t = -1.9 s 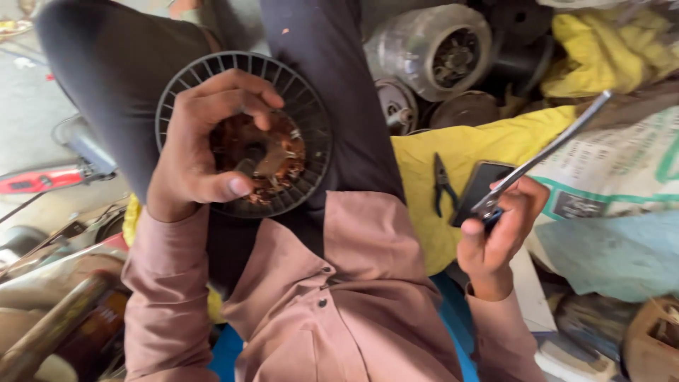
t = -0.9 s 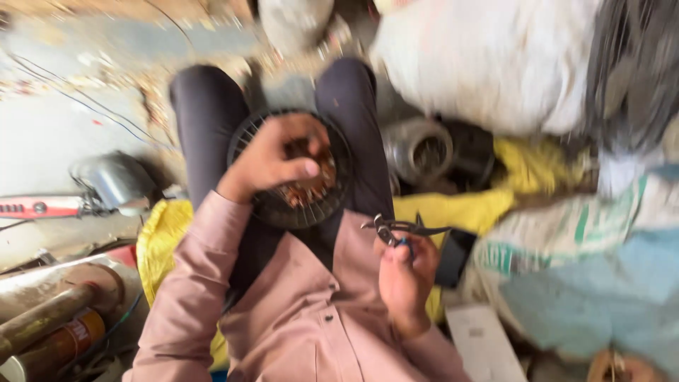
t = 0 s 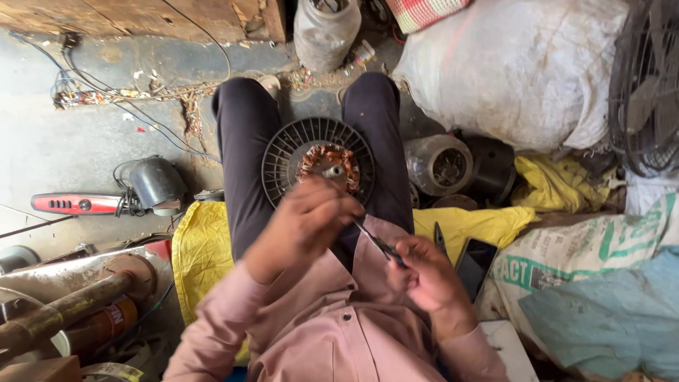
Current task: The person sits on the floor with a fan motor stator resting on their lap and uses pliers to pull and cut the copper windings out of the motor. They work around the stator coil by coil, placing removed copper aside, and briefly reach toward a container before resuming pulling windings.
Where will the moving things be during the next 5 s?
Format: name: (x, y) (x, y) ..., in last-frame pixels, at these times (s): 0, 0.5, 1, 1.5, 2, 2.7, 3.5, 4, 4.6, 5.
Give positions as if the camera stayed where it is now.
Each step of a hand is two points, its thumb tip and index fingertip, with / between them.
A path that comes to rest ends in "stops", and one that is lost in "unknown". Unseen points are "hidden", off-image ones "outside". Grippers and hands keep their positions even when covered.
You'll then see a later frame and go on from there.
wire cutters with one blue handle: (382, 246) (380, 216) (397, 213) (395, 200) (392, 196) (383, 194) (383, 197) (400, 185) hidden hidden
left hand: (346, 218)/(351, 210) (377, 236)/(366, 233) (378, 241)/(363, 240) (349, 170)/(350, 133) (349, 172)/(348, 143) (344, 175)/(342, 150) (336, 172)/(337, 155) (338, 175)/(337, 158) (298, 160)/(320, 128) (379, 185)/(381, 169)
right hand: (411, 246)/(401, 265) (395, 228)/(382, 222) (401, 220)/(399, 223) (398, 209)/(407, 201) (398, 203)/(400, 195) (396, 202)/(394, 188) (372, 212)/(385, 204) (380, 195)/(392, 208) (412, 267)/(416, 259) (428, 219)/(433, 206)

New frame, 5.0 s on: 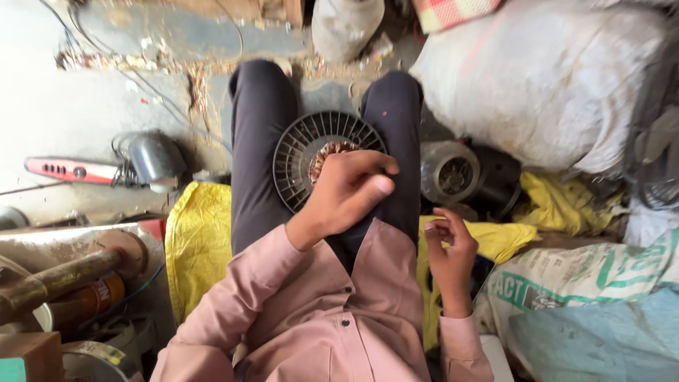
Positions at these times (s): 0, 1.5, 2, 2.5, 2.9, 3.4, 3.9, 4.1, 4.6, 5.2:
needle-nose pliers with teal handles: (437, 260) (437, 260) (437, 260) (437, 260) (441, 261) (437, 232) (384, 211) (382, 210) (368, 206) (369, 211)
left hand: (389, 184)/(391, 169) (263, 205)/(265, 202) unknown
right hand: (428, 225)/(434, 213) (410, 208)/(433, 184) (400, 282)/(409, 271) (398, 283)/(407, 273) (423, 274)/(440, 262) (446, 251)/(449, 230) (408, 227)/(397, 202) (404, 226)/(393, 202) (378, 228)/(373, 210) (366, 226)/(366, 213)

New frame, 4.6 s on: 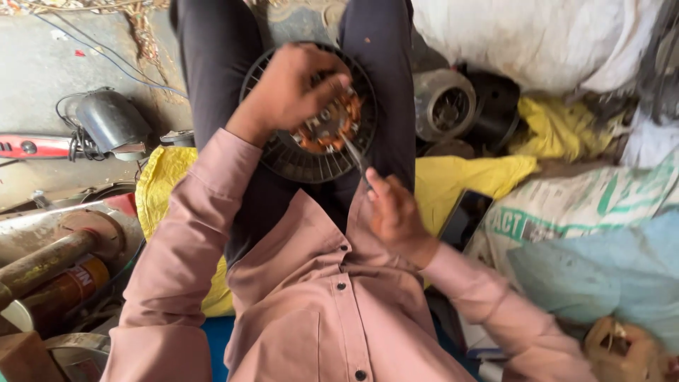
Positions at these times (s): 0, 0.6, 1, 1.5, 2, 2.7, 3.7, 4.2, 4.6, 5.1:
copper-wound fan motor stator: (324, 117) (318, 126) (319, 121) (312, 117) (318, 117) (322, 127) (320, 131) (314, 135) (307, 138) (306, 142)
needle-nose pliers with teal handles: (362, 164) (363, 171) (367, 164) (379, 159) (382, 154) (358, 174) (363, 166) (370, 159) (369, 159) (370, 175)
left hand: (345, 79)/(343, 74) (337, 88)/(336, 83) (334, 87)/(336, 81) (319, 64)/(322, 61) (321, 58)/(324, 68) (336, 85)/(336, 85) (321, 70)/(330, 85) (308, 74)/(319, 88) (299, 78)/(310, 93) (306, 82)/(309, 98)
right hand: (376, 189)/(370, 171) (364, 189)/(362, 175) (356, 193)/(361, 156) (390, 200)/(366, 174) (377, 203)/(370, 179) (383, 221)/(369, 206) (380, 207)/(376, 192) (380, 167)/(382, 154) (385, 156)/(382, 153) (373, 172)/(387, 180)

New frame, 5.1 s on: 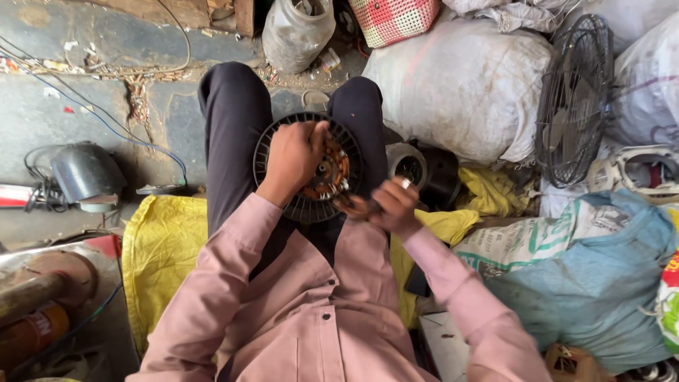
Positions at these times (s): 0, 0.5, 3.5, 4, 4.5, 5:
copper-wound fan motor stator: (320, 168) (323, 163) hidden hidden (343, 168) (343, 168)
needle-nose pliers with teal handles: (363, 205) (406, 201) hidden (399, 288) (396, 184) (380, 151)
steel mixer jar: hidden hidden outside (364, 147) (359, 126) (398, 107)
small bundle of copper wire: (343, 199) (391, 187) hidden (399, 274) (399, 167) (381, 135)
left hand: (327, 121)/(324, 135) (329, 127)/(326, 130) outside (346, 129)/(350, 128) (341, 120)/(343, 122) (369, 100)/(367, 78)
right hand: (368, 198)/(380, 205) (400, 210)/(397, 181) unknown

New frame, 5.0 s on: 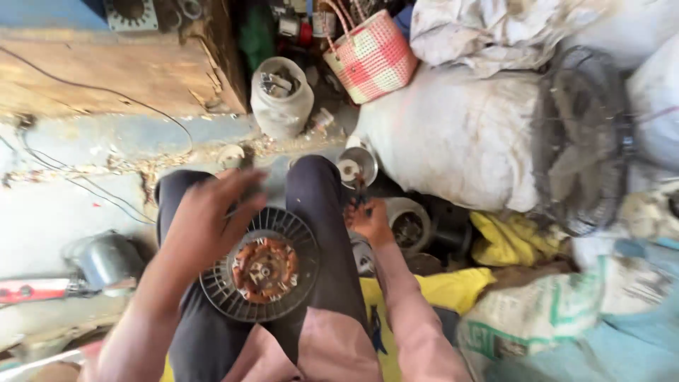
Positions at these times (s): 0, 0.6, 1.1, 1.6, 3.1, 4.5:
copper-wound fan motor stator: (264, 268) (264, 268) (264, 268) (264, 268) (290, 238) (280, 242)
needle-nose pliers with teal handles: (361, 197) (359, 198) hidden hidden (385, 287) (328, 307)
left hand: (262, 202)/(263, 175) (167, 331)/(148, 303) (290, 283)/(283, 247) (225, 293)/(212, 270) (283, 217)/(289, 210) (256, 226)/(247, 223)
right hand: (369, 200)/(357, 196) (365, 189)/(354, 196) (369, 197)/(379, 186) (365, 186)/(367, 179) (406, 326)/(401, 315) (362, 352)/(332, 324)

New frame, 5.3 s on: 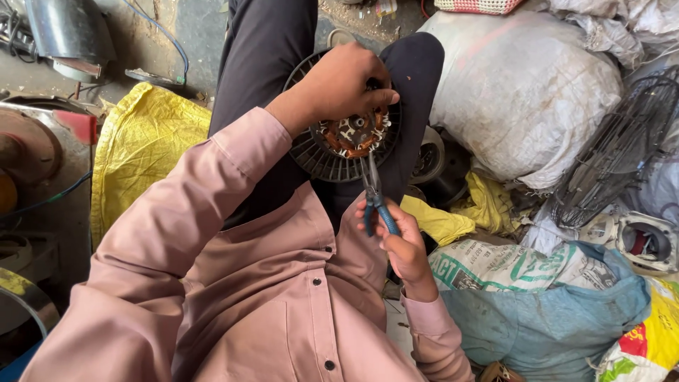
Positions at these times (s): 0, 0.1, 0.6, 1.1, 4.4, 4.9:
needle-nose pliers with teal handles: (373, 196) (371, 194) (372, 184) (385, 211) hidden hidden
left hand: (395, 99)/(386, 87) (395, 97)/(387, 86) (389, 90)/(382, 81) (377, 113)/(389, 105) (410, 103)/(414, 97) (427, 110)/(419, 107)
right hand: (385, 243)/(362, 206) (375, 237)/(358, 206) (377, 222)/(363, 201) (363, 223)/(354, 186) unknown

